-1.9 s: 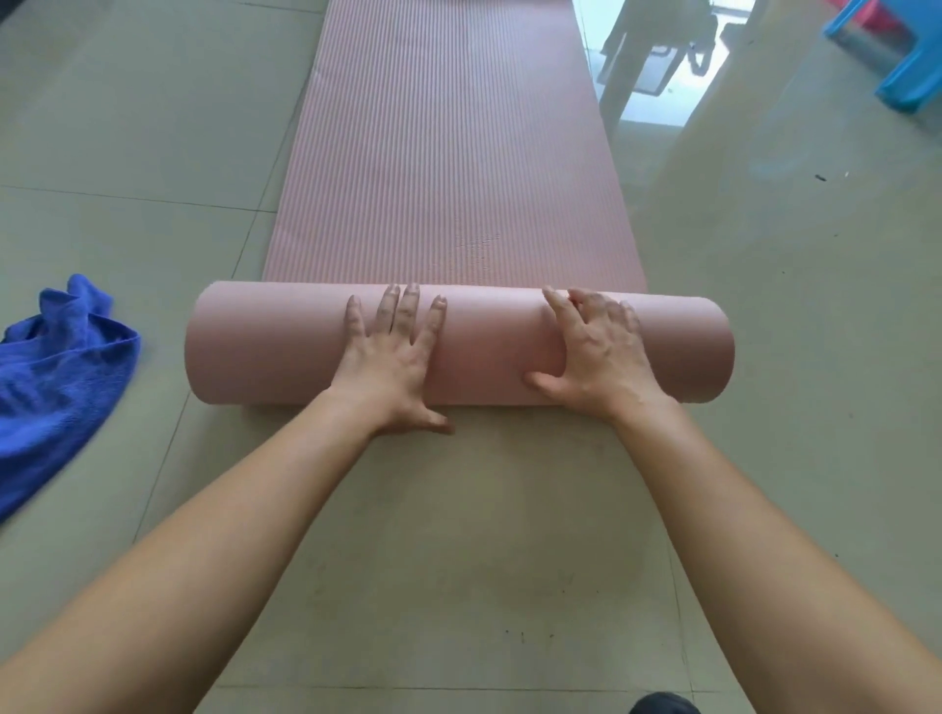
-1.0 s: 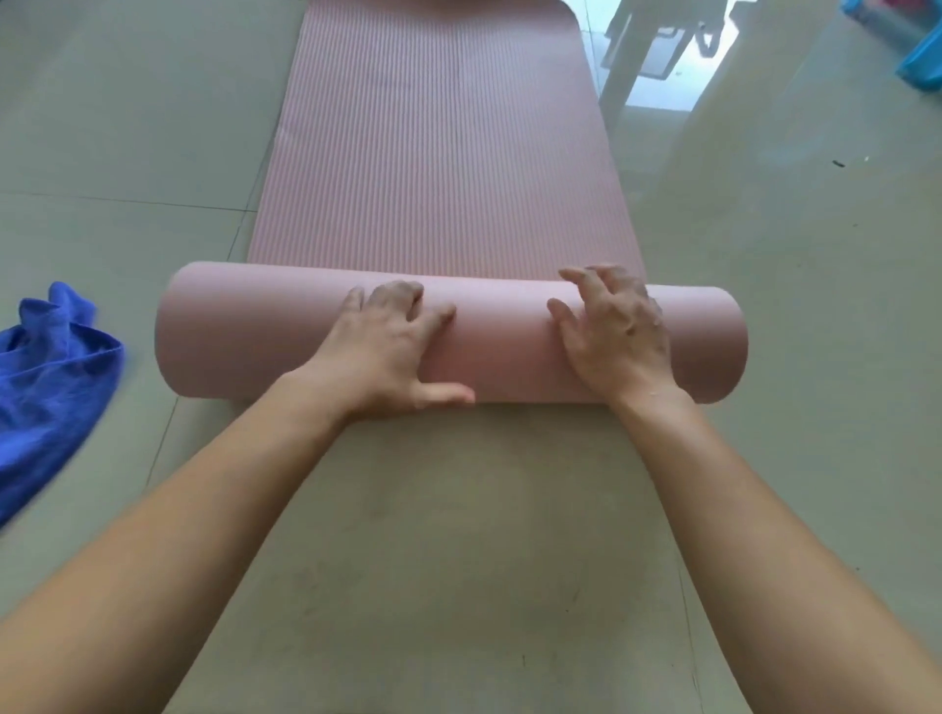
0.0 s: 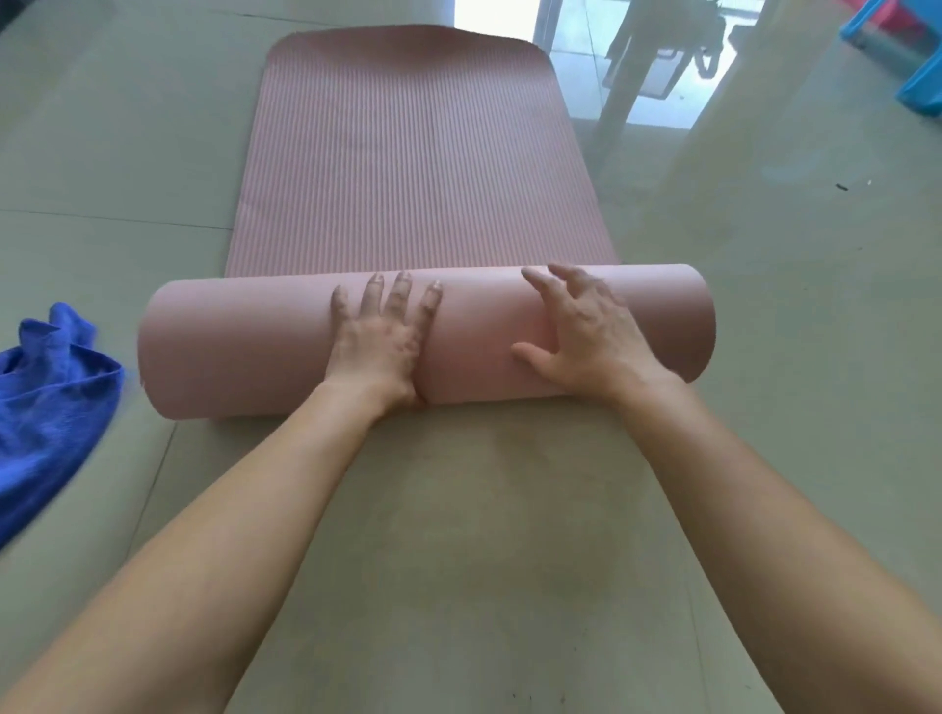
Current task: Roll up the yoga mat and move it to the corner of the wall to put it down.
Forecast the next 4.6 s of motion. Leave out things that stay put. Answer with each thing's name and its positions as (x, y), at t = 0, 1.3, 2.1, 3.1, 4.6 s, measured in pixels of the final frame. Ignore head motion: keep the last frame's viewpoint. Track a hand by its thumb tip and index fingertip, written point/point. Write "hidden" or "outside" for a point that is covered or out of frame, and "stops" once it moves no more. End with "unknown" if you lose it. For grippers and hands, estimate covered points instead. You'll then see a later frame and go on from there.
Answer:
pink yoga mat: (442, 317) (433, 312) (482, 311) (456, 319) hidden
left hand: (433, 407)/(433, 280) (403, 397)/(414, 311) (460, 406)/(427, 270) (447, 345)/(410, 281) unknown
right hand: (512, 357)/(528, 265) (547, 411)/(532, 299) (549, 417)/(547, 290) (548, 314)/(599, 269) unknown

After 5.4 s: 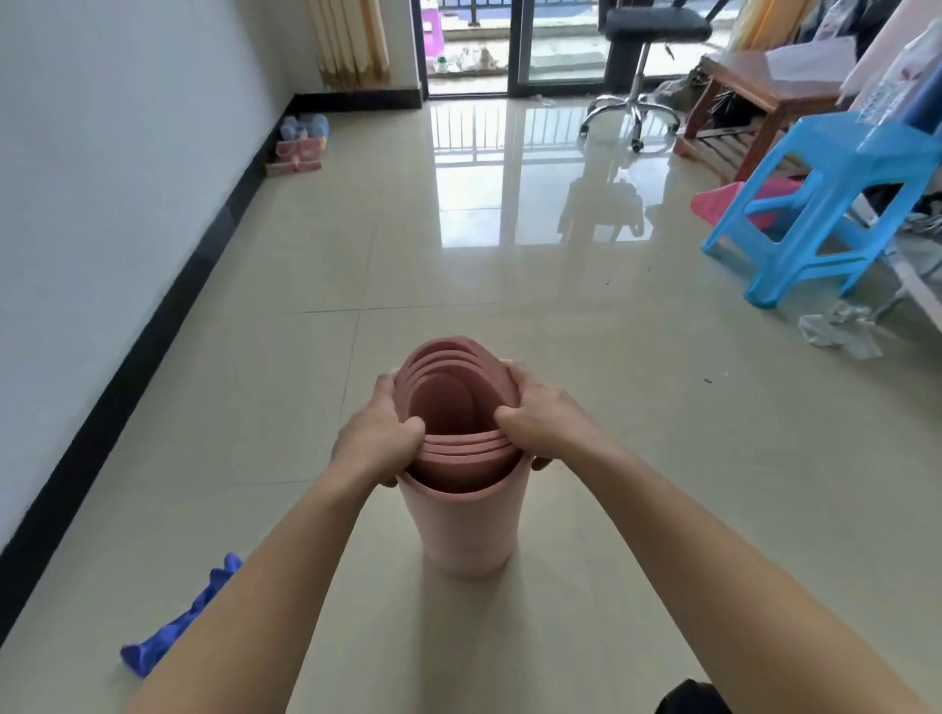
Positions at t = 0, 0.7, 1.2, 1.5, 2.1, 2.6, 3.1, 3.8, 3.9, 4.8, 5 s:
pink yoga mat: (464, 459) (498, 65) outside outside outside outside outside outside outside (274, 12) (281, 13)
left hand: (416, 424)/(405, 372) outside outside outside outside outside outside outside outside outside outside
right hand: (507, 410)/(493, 361) outside outside outside outside outside outside outside outside outside outside

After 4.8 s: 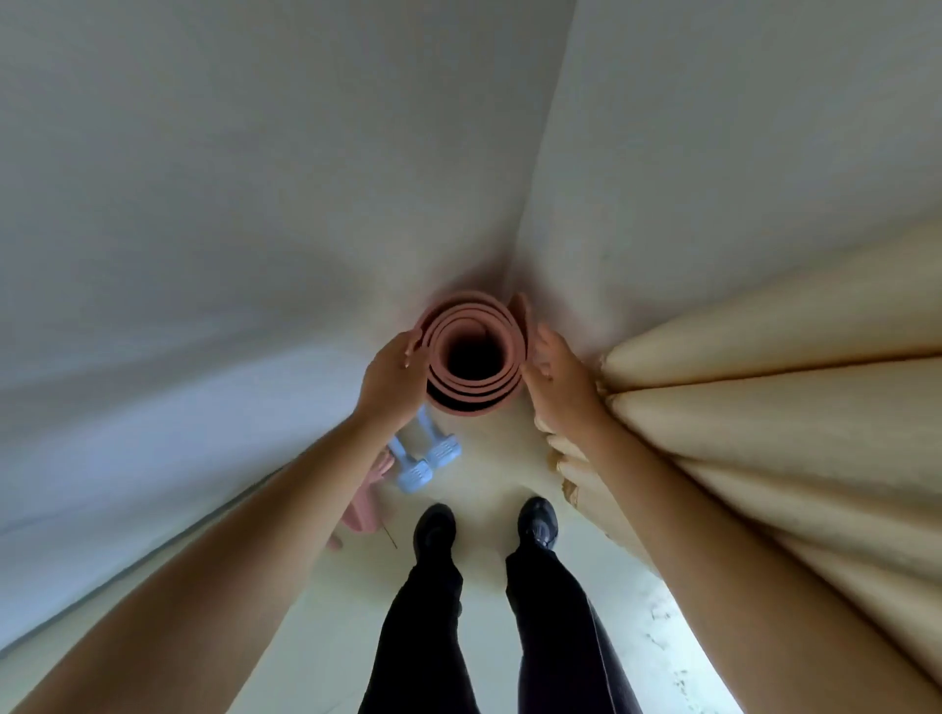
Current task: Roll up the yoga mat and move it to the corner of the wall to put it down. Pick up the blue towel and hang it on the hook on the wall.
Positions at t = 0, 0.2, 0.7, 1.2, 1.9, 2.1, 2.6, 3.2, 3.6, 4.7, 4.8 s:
left hand: (422, 346)/(427, 332) (369, 275)/(367, 233) unknown
right hand: (518, 351)/(527, 317) (559, 274)/(569, 217) unknown

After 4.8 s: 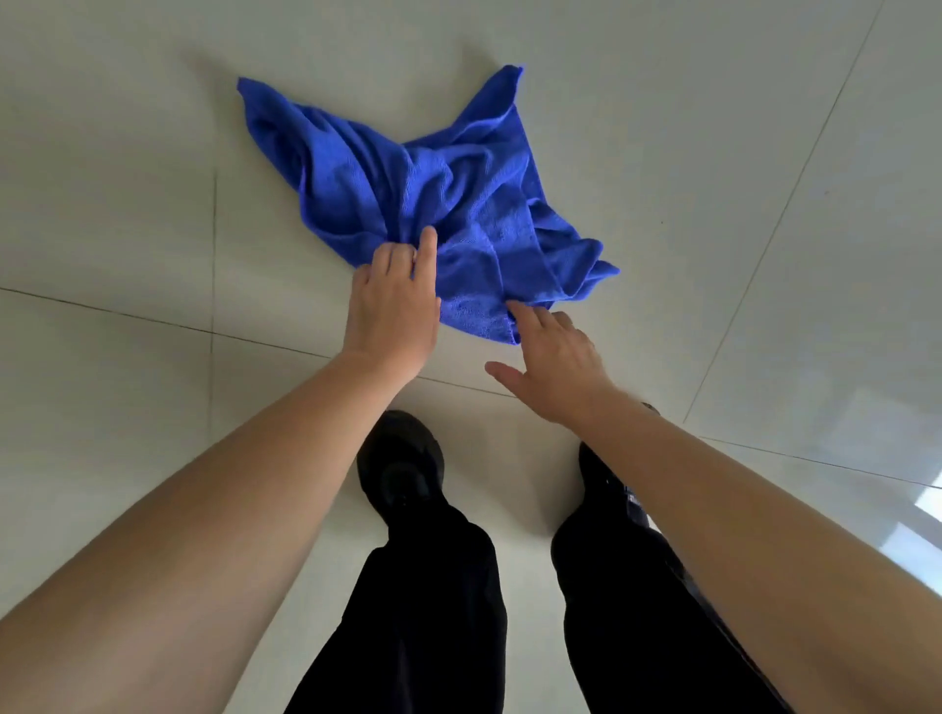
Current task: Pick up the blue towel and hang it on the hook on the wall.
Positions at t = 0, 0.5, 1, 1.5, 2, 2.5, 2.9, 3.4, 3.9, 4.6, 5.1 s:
blue towel: (434, 206) (442, 163) hidden hidden hidden hidden hidden hidden hidden hidden hidden
left hand: (436, 295)/(423, 230) (380, 274)/(402, 230) unknown
right hand: (495, 363)/(514, 306) (541, 384)/(566, 245) unknown

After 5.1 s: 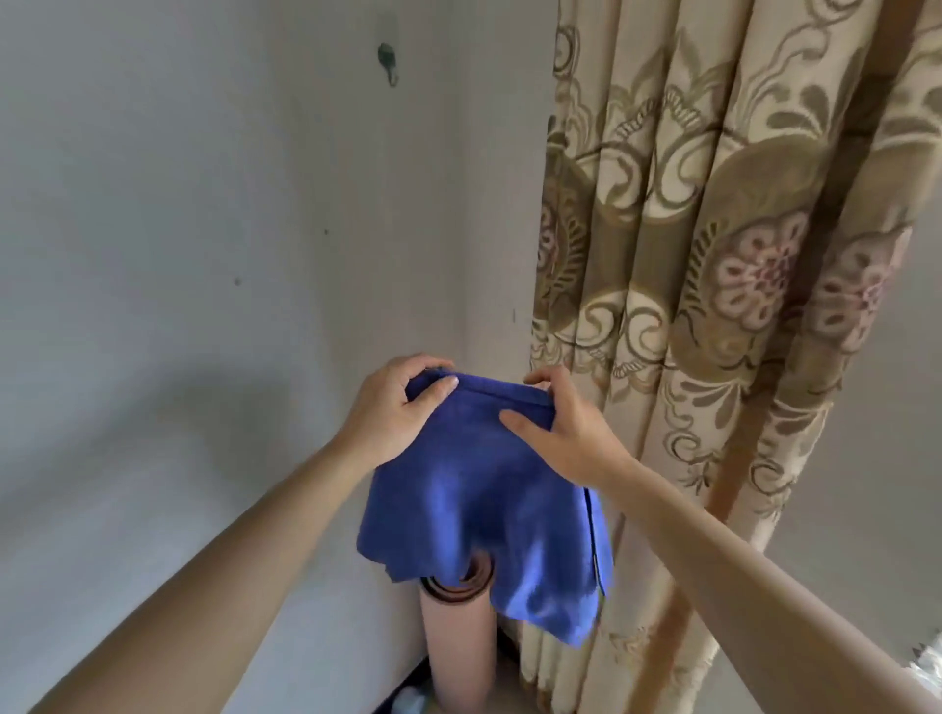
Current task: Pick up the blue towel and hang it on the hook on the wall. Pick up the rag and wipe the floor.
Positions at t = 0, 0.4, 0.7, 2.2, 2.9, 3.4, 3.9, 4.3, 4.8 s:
blue towel: (486, 493) (453, 346) (419, 267) (425, 291) hidden hidden hidden hidden hidden
left hand: (454, 382)/(455, 369) (408, 249)/(420, 247) (364, 139)/(362, 131) (128, 398)/(21, 363) unknown
right hand: (509, 408)/(527, 391) (479, 245)/(466, 241) (429, 134)/(430, 140) (234, 337)/(219, 279) unknown

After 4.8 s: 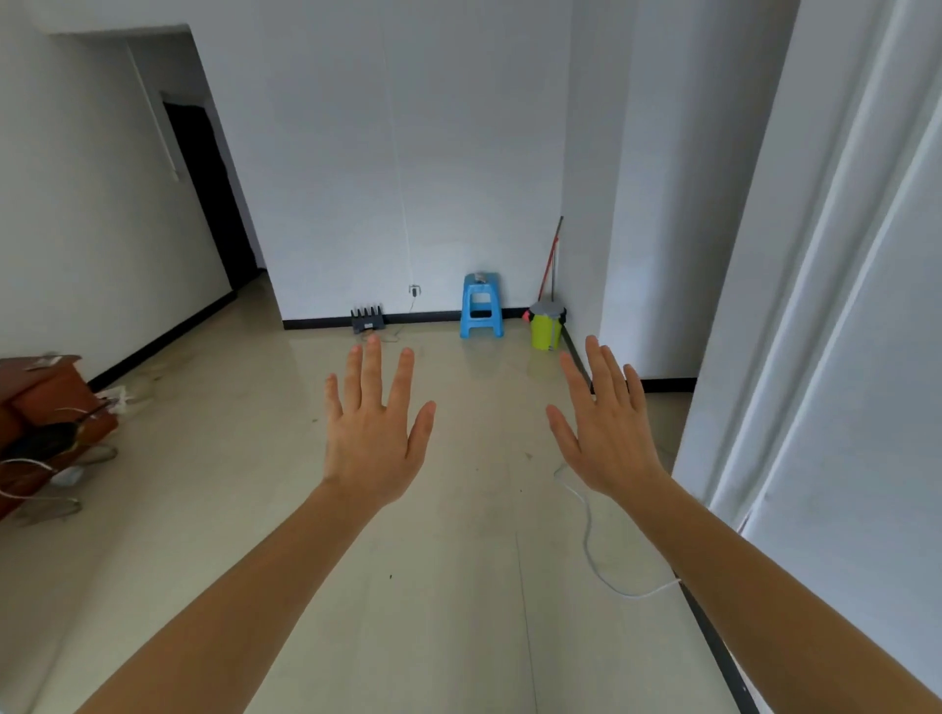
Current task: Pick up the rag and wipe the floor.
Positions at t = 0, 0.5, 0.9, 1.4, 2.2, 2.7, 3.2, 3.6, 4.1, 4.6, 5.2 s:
pale pinkish-gray rag: (480, 278) (480, 278) (480, 278) (480, 278) (480, 278) (480, 278) (480, 278) (480, 278) (487, 267) (508, 207) (481, 204)
left hand: (428, 402)/(401, 356) (449, 271)/(436, 250) (484, 240)/(476, 227) (473, 220)/(465, 211) (473, 209)/(468, 206) (464, 213)/(461, 211) (467, 239)/(467, 241) (467, 279)/(469, 280) (470, 267)/(472, 267) (492, 202)/(496, 200) (489, 197)/(499, 194)
right hand: (554, 407)/(571, 356) (507, 284)/(513, 259) (526, 253)/(532, 235) (502, 227)/(505, 216) (493, 213)/(497, 209) (482, 218)/(485, 213) (483, 248)/(487, 247) (482, 278)/(484, 275) (488, 265)/(491, 268) (511, 207)/(509, 209) (481, 203)/(477, 208)

